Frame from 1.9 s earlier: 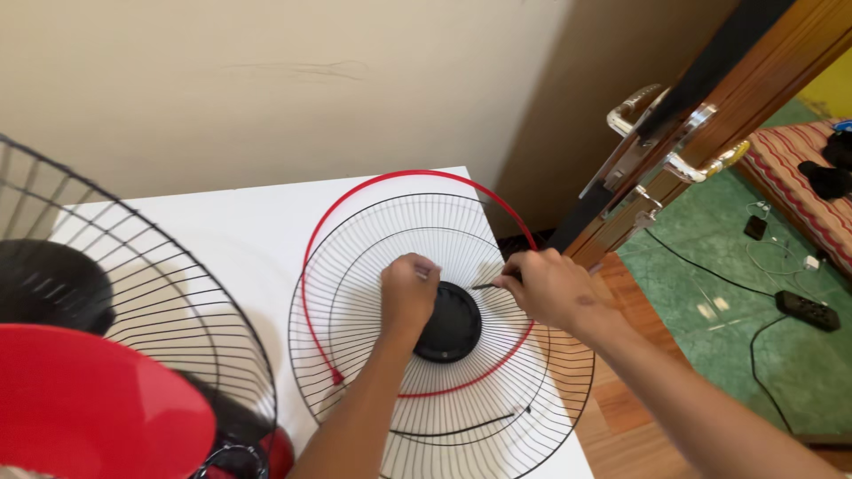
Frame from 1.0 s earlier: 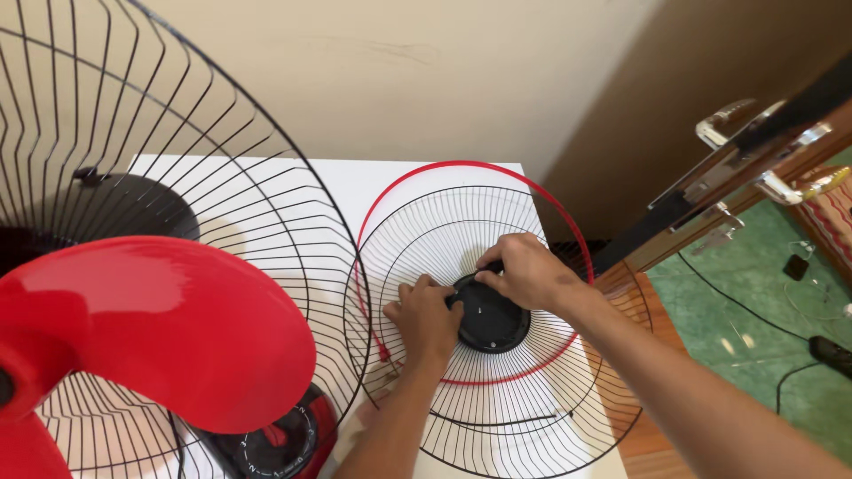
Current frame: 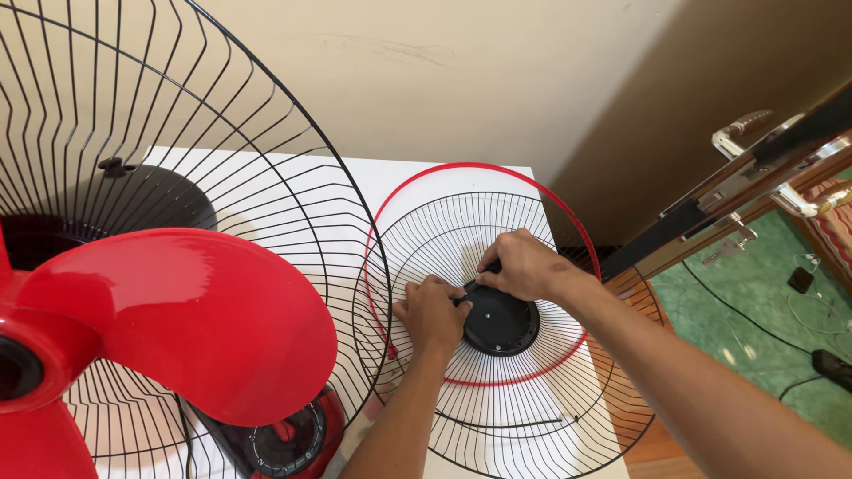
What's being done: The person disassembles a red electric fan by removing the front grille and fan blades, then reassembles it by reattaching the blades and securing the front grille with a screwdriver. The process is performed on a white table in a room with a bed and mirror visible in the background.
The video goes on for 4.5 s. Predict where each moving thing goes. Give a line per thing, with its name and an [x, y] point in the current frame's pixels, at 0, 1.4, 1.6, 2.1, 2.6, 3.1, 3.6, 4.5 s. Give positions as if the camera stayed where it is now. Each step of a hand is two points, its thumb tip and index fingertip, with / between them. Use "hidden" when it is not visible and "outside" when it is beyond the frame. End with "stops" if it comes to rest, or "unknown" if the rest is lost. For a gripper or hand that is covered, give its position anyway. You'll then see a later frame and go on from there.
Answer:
black-handled screwdriver: [487, 273] [474, 279] [474, 275] [476, 254] [462, 257] [482, 260] [488, 264] [473, 268]
right hand: [481, 281]/[484, 271] [477, 283]/[479, 276] [470, 294]/[488, 279] [468, 276]/[463, 254] [453, 271]/[452, 246] [478, 254]/[481, 260] [491, 259]/[477, 256] [462, 254]/[455, 246]

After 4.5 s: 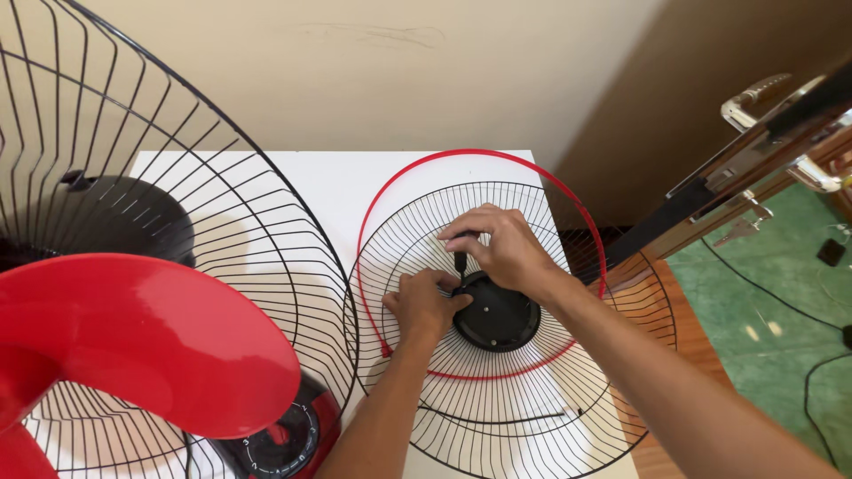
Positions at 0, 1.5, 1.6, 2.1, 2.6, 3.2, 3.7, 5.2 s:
left hand: [469, 304]/[456, 290] [467, 303]/[451, 286] [468, 301]/[452, 285] [469, 303]/[454, 289] [470, 303]/[457, 286] [470, 303]/[458, 287] [469, 304]/[456, 289] [462, 288]/[456, 286]
right hand: [448, 246]/[441, 238] [467, 247]/[452, 232] [458, 245]/[441, 228] [476, 246]/[463, 226] [470, 251]/[457, 229] [463, 249]/[452, 222] [465, 249]/[449, 223] [480, 251]/[472, 227]

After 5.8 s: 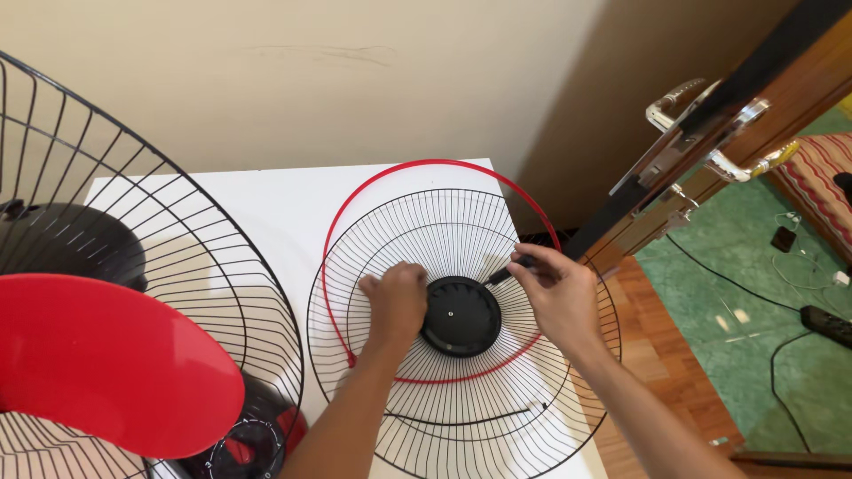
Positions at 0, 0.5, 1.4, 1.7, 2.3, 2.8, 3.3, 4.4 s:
round black center cap: [461, 317] [461, 317] [456, 315] [446, 313] [437, 311] stops
black-handled screwdriver: [505, 273] [498, 322] [508, 305] [482, 315] [488, 322] [489, 322] [488, 321] [499, 321]
left hand: [420, 277]/[423, 280] [414, 282]/[418, 283] [434, 355]/[441, 341] [455, 359]/[450, 345] [465, 352]/[459, 345] stops
right hand: [511, 268]/[514, 248] [501, 287]/[500, 275] [516, 290]/[519, 289] [485, 302]/[486, 299] [494, 308]/[499, 303] [495, 309]/[501, 302] [496, 309]/[502, 302] [483, 323]/[482, 301]

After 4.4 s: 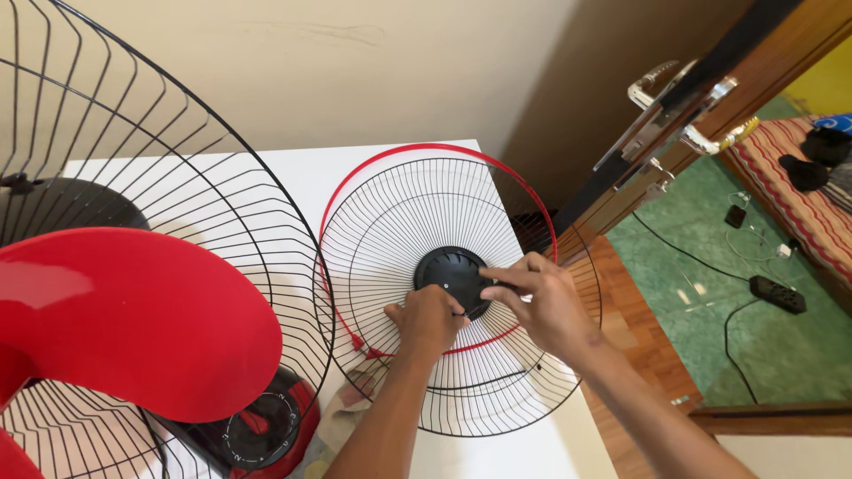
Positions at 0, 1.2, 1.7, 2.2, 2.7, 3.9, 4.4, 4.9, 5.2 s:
black-handled screwdriver: [503, 291] [512, 302] [506, 310] [472, 310] [476, 306] [466, 300] [475, 289] [485, 281] [487, 283]
right hand: [489, 294]/[487, 273] [495, 304]/[508, 304] [488, 312]/[503, 316] [472, 303]/[490, 298] [473, 309]/[505, 303] [449, 284]/[482, 287] [461, 298]/[466, 293] [475, 292]/[470, 278] [472, 289]/[473, 265]

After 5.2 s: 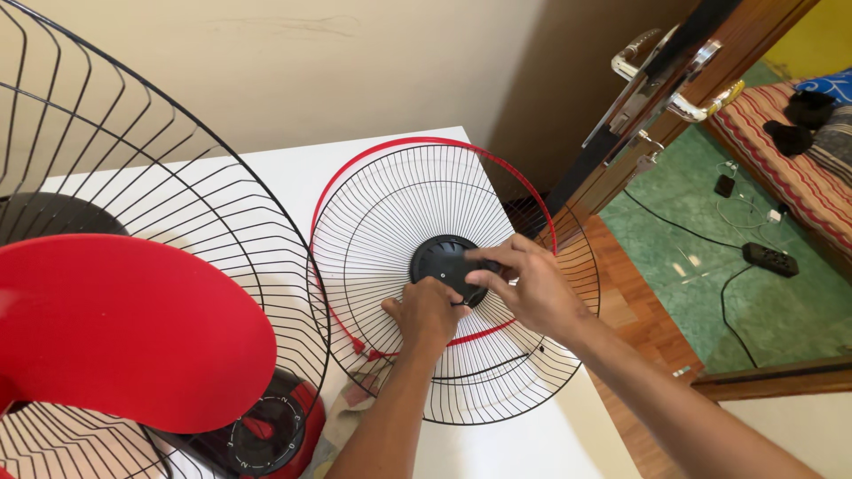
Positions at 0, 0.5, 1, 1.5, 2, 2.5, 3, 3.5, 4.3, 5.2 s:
black-handled screwdriver: [486, 273] [486, 263] [491, 264] [499, 265] [497, 272] [497, 276] [496, 282] [501, 284] [506, 277] [545, 286]
left hand: [467, 311]/[459, 306] [470, 313]/[461, 307] [470, 313]/[462, 308] [470, 312]/[460, 304] [473, 316]/[464, 303] [474, 315]/[467, 306] [476, 310]/[468, 296] [476, 315]/[465, 303] [473, 314]/[468, 294] [475, 279]/[468, 281]
right hand: [471, 280]/[471, 256] [482, 287]/[478, 278] [488, 274]/[510, 249] [490, 278]/[487, 245] [493, 280]/[492, 256] [497, 283]/[491, 262] [511, 282]/[509, 259] [499, 287]/[494, 270] [508, 278]/[520, 257] [563, 280]/[572, 272]

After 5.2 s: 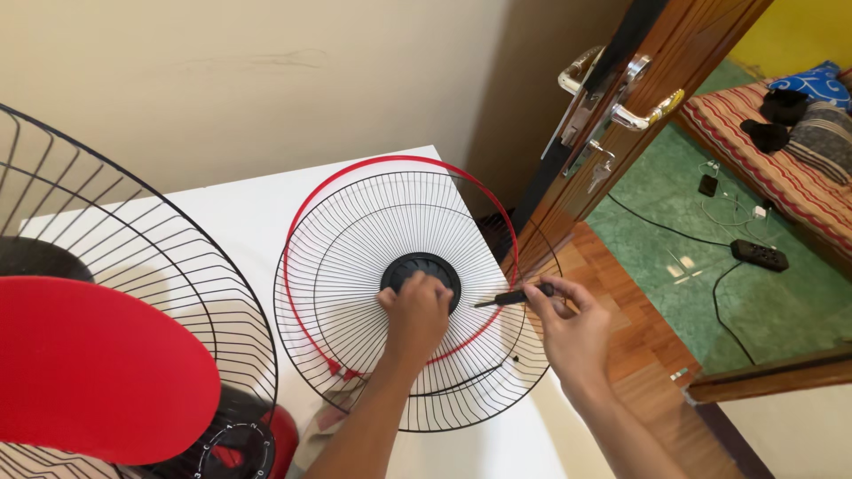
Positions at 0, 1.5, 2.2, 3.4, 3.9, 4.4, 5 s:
black wire front grille: [421, 298] [414, 179] [423, 184] [412, 292] [397, 315] stops
round black center cap: [421, 282] [421, 282] [425, 341] [405, 284] stops
black-handled screwdriver: [514, 297] [527, 276] [524, 270] [528, 327] [275, 418] outside [392, 434]
left hand: [449, 294]/[443, 295] [406, 335]/[398, 343] [397, 355]/[396, 372] [417, 315]/[413, 324] outside outside outside
right hand: [530, 290]/[540, 281] [514, 245]/[512, 237] [512, 243]/[508, 238] [506, 311]/[508, 327] [257, 322]/[258, 354] outside [386, 451]/[399, 430]

